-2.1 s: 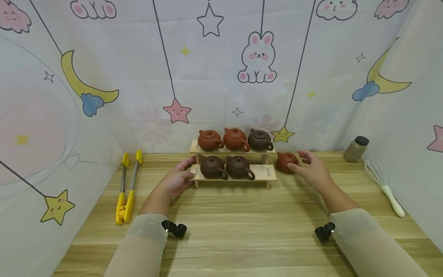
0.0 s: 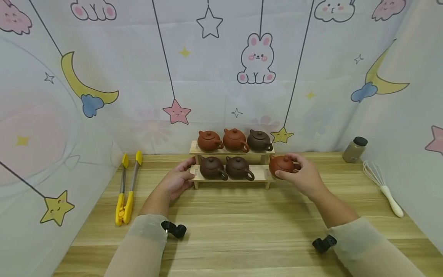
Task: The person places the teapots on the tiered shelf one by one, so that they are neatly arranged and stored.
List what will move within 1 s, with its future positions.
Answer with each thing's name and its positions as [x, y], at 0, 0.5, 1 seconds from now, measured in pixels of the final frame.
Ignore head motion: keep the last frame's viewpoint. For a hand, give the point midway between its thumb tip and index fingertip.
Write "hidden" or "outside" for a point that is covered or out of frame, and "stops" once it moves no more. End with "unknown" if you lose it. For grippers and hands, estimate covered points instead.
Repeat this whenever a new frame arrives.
reddish-brown clay teapot: [281, 165] [267, 167] [264, 167]
right hand: [275, 162] [260, 164] [257, 164]

